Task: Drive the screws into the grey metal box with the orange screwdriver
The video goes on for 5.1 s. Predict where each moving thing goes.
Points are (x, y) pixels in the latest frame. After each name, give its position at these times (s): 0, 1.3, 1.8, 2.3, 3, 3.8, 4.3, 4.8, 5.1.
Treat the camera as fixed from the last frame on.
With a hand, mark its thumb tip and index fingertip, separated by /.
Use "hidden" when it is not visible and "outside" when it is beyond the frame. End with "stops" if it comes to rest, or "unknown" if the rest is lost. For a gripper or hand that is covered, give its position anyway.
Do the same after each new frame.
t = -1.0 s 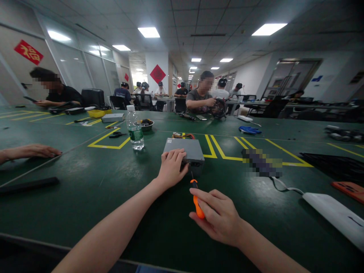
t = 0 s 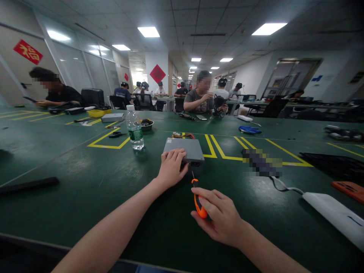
orange and black screwdriver: (197, 193) (193, 193) (194, 193) (193, 193) (199, 192) (205, 194) (214, 193) stops
right hand: (196, 214)/(195, 203) (195, 219)/(186, 202) (194, 221)/(189, 202) (193, 219)/(186, 201) (198, 201)/(195, 194) (202, 194)/(203, 197) (212, 190)/(213, 196) (209, 201)/(206, 189) (213, 197)/(207, 188)

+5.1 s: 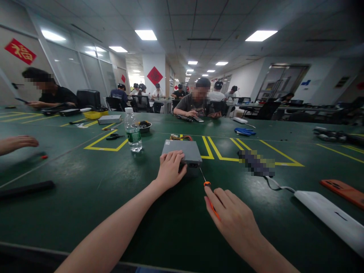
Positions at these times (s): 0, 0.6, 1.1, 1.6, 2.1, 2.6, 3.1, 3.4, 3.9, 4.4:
orange and black screwdriver: (210, 195) (211, 198) (210, 194) (218, 197) (218, 194) (214, 192) (218, 189) (218, 190) (211, 193) (210, 195)
right hand: (211, 197)/(205, 188) (209, 190)/(208, 195) (209, 197)/(209, 185) (215, 182)/(210, 192) (220, 197)/(217, 192) (216, 198)/(211, 195) (220, 196)/(215, 190) (219, 197)/(214, 191) (214, 201)/(207, 194) (212, 221)/(205, 206)

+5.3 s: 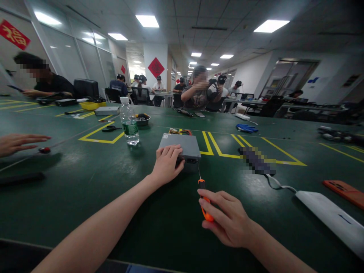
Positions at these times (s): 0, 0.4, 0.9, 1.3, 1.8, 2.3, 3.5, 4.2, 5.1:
orange and black screwdriver: (204, 194) (205, 194) (205, 194) (203, 193) (201, 194) (203, 194) (203, 194) (200, 194) (193, 196)
right hand: (207, 223)/(200, 205) (208, 222)/(196, 203) (206, 225)/(202, 202) (200, 220)/(199, 206) (201, 221)/(196, 207) (205, 221)/(197, 205) (206, 220)/(198, 202) (200, 220)/(194, 204) (197, 224)/(189, 205)

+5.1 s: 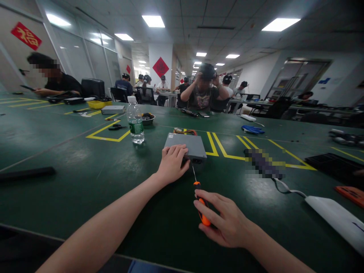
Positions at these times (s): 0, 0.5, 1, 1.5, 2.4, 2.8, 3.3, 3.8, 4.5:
orange and black screwdriver: (200, 196) (197, 195) (195, 195) (192, 196) (193, 194) (196, 192) (193, 190) stops
right hand: (204, 225)/(196, 205) (199, 223)/(192, 205) (196, 221)/(186, 208) (191, 223)/(185, 211) (198, 217)/(186, 207) (195, 221)/(190, 204) (192, 220)/(191, 202) (190, 219)/(187, 208) (192, 212)/(185, 205)

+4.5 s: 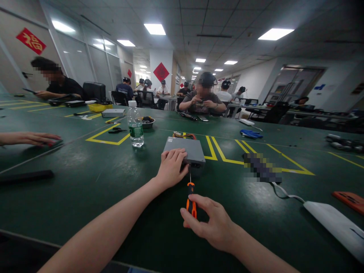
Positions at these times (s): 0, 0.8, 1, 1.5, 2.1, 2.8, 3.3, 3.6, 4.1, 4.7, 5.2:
right hand: (190, 217)/(184, 210) (192, 222)/(183, 209) (189, 223)/(188, 213) (188, 223)/(186, 215) (189, 220)/(188, 218) (189, 226)/(191, 212) (191, 224)/(188, 206) (194, 226)/(191, 207) (190, 219)/(192, 206) (186, 226)/(189, 214) (187, 223)/(189, 215)

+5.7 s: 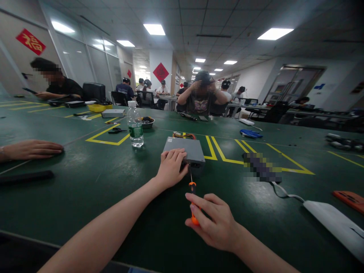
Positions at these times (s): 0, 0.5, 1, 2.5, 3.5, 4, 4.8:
orange and black screwdriver: (193, 196) (192, 195) (190, 196) (188, 196) (191, 197) (210, 198) (208, 198)
right hand: (190, 219)/(190, 212) (193, 221)/(187, 209) (193, 223)/(185, 210) (189, 223)/(181, 209) (188, 222)/(184, 204) (211, 217)/(203, 206) (208, 220)/(207, 209)

